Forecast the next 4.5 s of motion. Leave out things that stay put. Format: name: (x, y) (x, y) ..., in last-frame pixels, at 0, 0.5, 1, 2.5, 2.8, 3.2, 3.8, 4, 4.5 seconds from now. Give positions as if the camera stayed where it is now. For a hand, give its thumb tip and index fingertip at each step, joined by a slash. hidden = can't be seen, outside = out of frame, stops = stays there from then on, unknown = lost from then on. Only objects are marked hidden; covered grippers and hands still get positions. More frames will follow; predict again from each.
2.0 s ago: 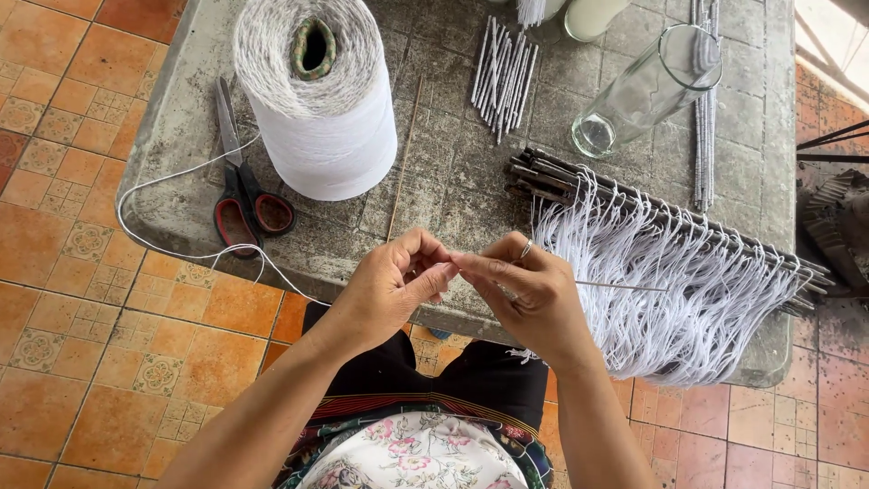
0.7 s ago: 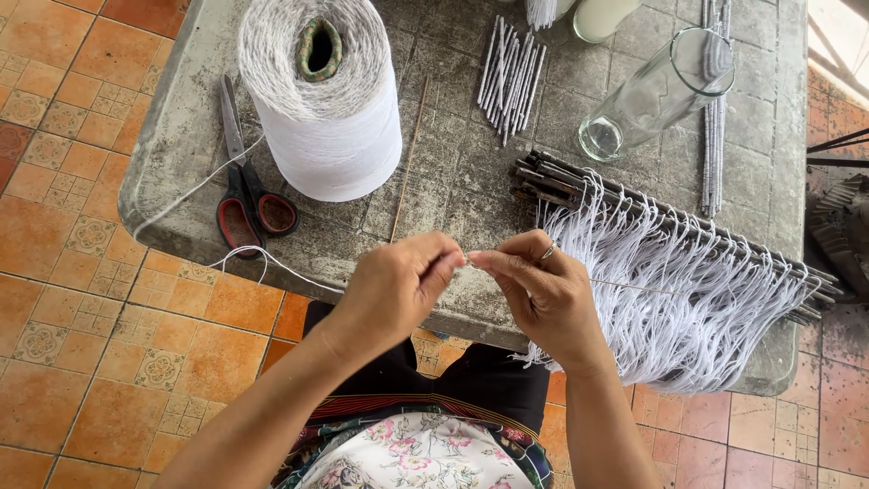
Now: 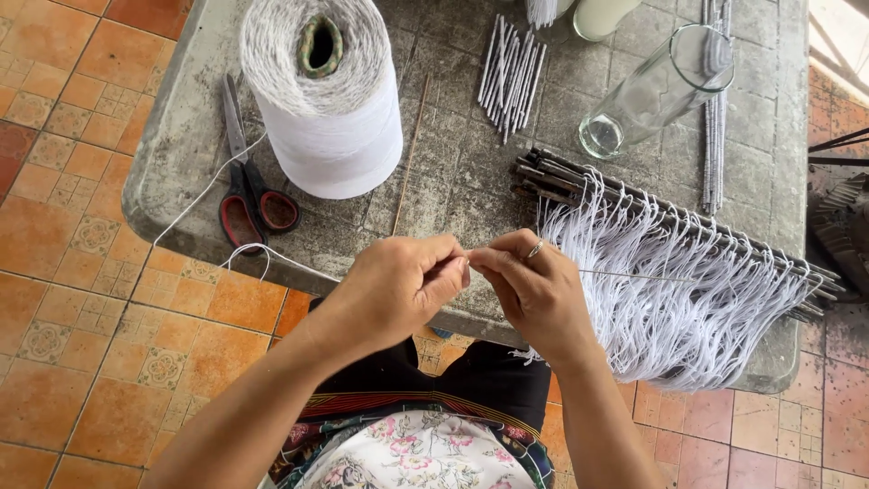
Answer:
white thread strand: (224, 264) (198, 253) (190, 264) (222, 251) (222, 259) (217, 258) (210, 259) (208, 264) (202, 266)
left hand: (462, 251)/(452, 288) (480, 272)/(472, 302) (451, 252)/(455, 272) (468, 248)/(465, 279) (490, 299)/(491, 312) (488, 312)/(490, 316) (469, 259)/(459, 284) (474, 283)/(465, 300) (483, 309)/(474, 327)
right hand: (480, 257)/(470, 256) (490, 282)/(484, 284) (490, 281)/(477, 283) (492, 274)/(479, 282) (503, 269)/(491, 275) (502, 268)/(496, 272) (490, 279)/(482, 285) (507, 270)/(497, 273) (499, 273)/(491, 276)

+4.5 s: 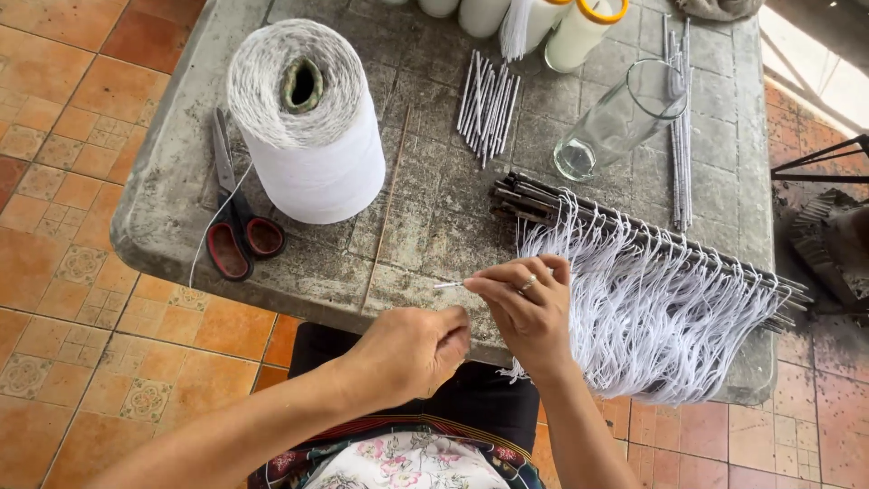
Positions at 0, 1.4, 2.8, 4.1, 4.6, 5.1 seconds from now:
thin wooden stick: (554, 277) (543, 283) (422, 173) (454, 180) (454, 186) (446, 176)
left hand: (464, 318)/(457, 337) (449, 276)/(458, 287) (452, 278)/(449, 277) (443, 280)/(448, 273) stops
right hand: (478, 282)/(470, 284) (462, 298)/(466, 299) (447, 310)/(464, 282) (435, 306)/(444, 296) (452, 289)/(436, 299) (445, 298)/(433, 301)

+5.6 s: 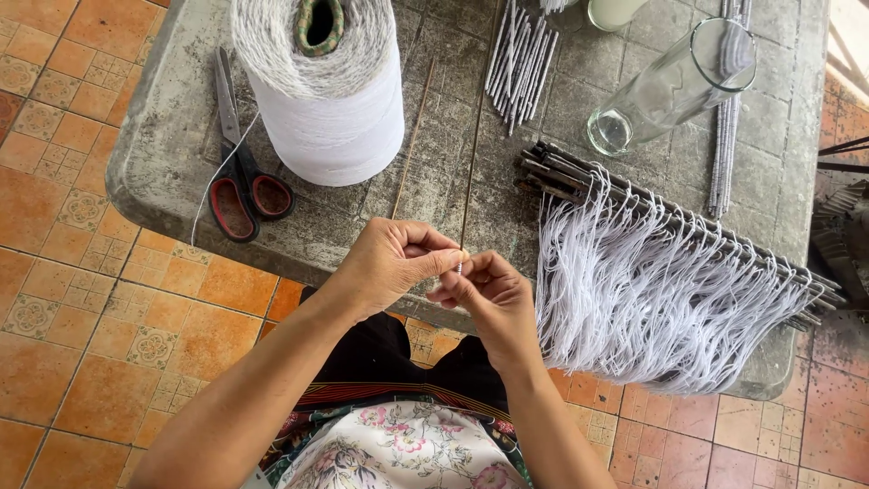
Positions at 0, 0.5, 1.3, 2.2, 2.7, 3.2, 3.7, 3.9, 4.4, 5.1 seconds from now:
thin wooden stick: (474, 149) (478, 173) (492, 219) (505, 246) (449, 142) (440, 152) (443, 147) (450, 151) (458, 151) (458, 163)
left hand: (460, 257)/(464, 252) (460, 274)/(465, 271) (460, 324)/(466, 324) (469, 348)/(474, 345) (459, 255)/(465, 249) (463, 254)/(468, 245) (475, 252)/(479, 243) (471, 254)/(476, 246) (481, 256)/(488, 248) (491, 254)/(486, 256)
right hand: (445, 277)/(449, 272) (486, 247)/(469, 230) (497, 228)/(493, 198) (523, 211)/(519, 186) (446, 275)/(458, 275) (453, 266)/(454, 274) (475, 262)/(453, 277) (472, 264)/(462, 262) (473, 266)/(454, 277) (480, 271)/(462, 301)

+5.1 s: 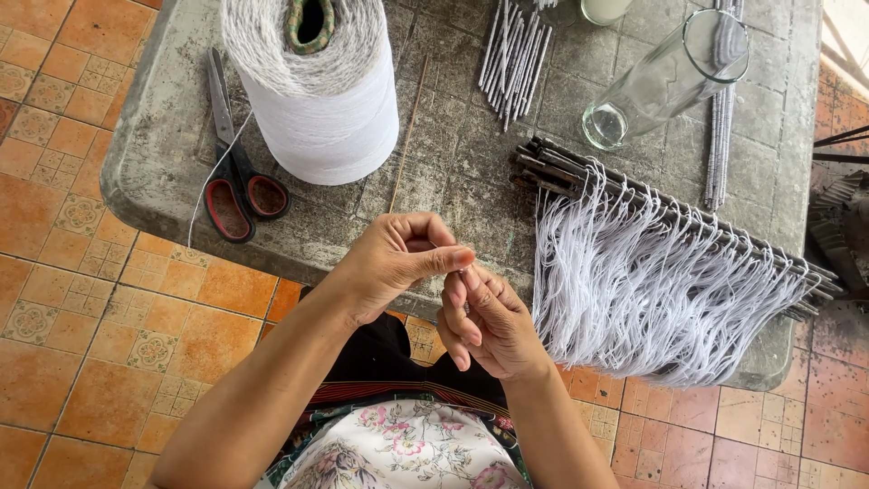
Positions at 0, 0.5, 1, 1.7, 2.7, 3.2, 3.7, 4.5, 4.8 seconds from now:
thin wooden stick: (448, 163) (452, 164) (446, 171) (464, 163) (457, 166) (458, 165) (443, 179) (468, 164) (465, 170)
left hand: (483, 253)/(478, 256) (478, 260)/(476, 260) (475, 255)/(480, 246) (481, 261)/(492, 252) (485, 260)/(490, 265) (492, 270)/(463, 268) (466, 252)/(479, 257) (466, 246)/(470, 246) (472, 248)/(476, 245)
right hand: (473, 271)/(457, 301) (483, 278)/(472, 312) (484, 282)/(471, 312) (479, 270)/(463, 282) (486, 286)/(473, 321) (444, 288)/(457, 280) (478, 273)/(462, 290) (461, 274)/(465, 260) (450, 267)/(446, 280)

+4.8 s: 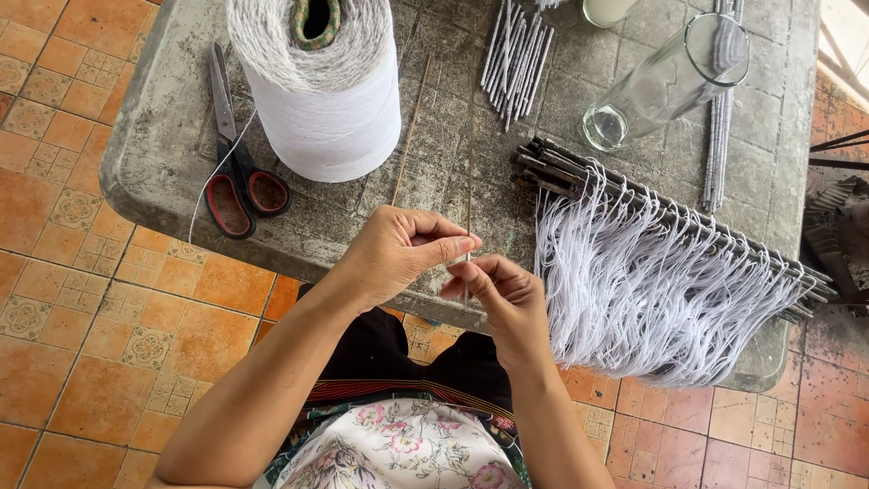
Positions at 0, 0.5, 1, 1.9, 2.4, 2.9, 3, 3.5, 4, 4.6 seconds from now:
thin wooden stick: (470, 170) (475, 178) (473, 177) (451, 192) (479, 189) (477, 191) (473, 193) (463, 200) stops
left hand: (476, 247)/(479, 244) (468, 247)/(472, 249) (472, 254)/(475, 251) (485, 253)/(467, 257) (479, 246)/(480, 242) (478, 246)/(479, 239) (479, 248)/(481, 241) (494, 263)/(491, 264) (481, 247)/(488, 236) (479, 253)/(486, 244)
right hand: (453, 265)/(449, 278) (450, 266)/(460, 272) (468, 266)/(454, 274) (477, 277)/(460, 306) (484, 275)/(464, 295) (456, 268)/(473, 260) (459, 264)/(468, 269) (479, 269)/(457, 294) (484, 275)/(464, 302) (485, 283)/(471, 313)

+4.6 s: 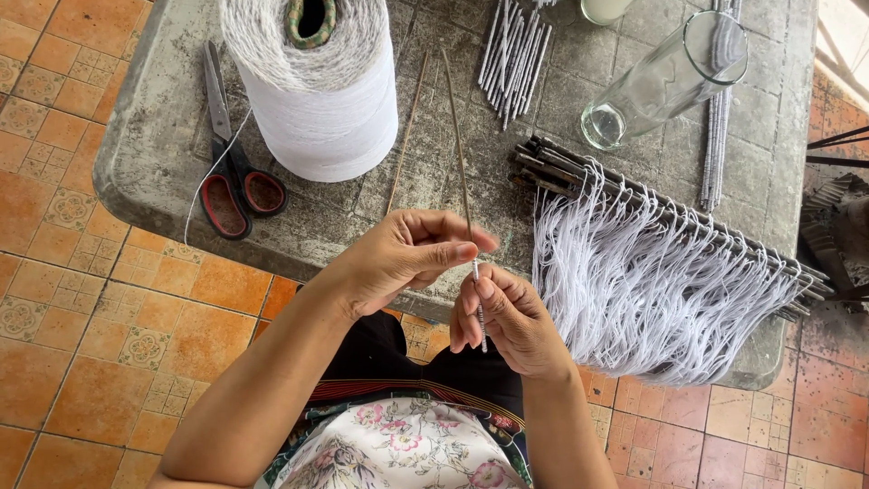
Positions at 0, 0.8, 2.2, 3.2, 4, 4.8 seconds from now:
white thread strand: (185, 236) (184, 238) (185, 240) (189, 238) (191, 239) (197, 248)
left hand: (477, 249)/(484, 240) (485, 253)/(476, 255) (486, 238)/(491, 233) (468, 220)/(488, 211) (467, 227)/(477, 225) (491, 245)/(481, 237)
right hand: (483, 279)/(469, 309) (454, 282)/(462, 274) (483, 264)/(459, 276) (484, 265)/(463, 280) (483, 256)/(470, 267) (482, 257)/(462, 275)

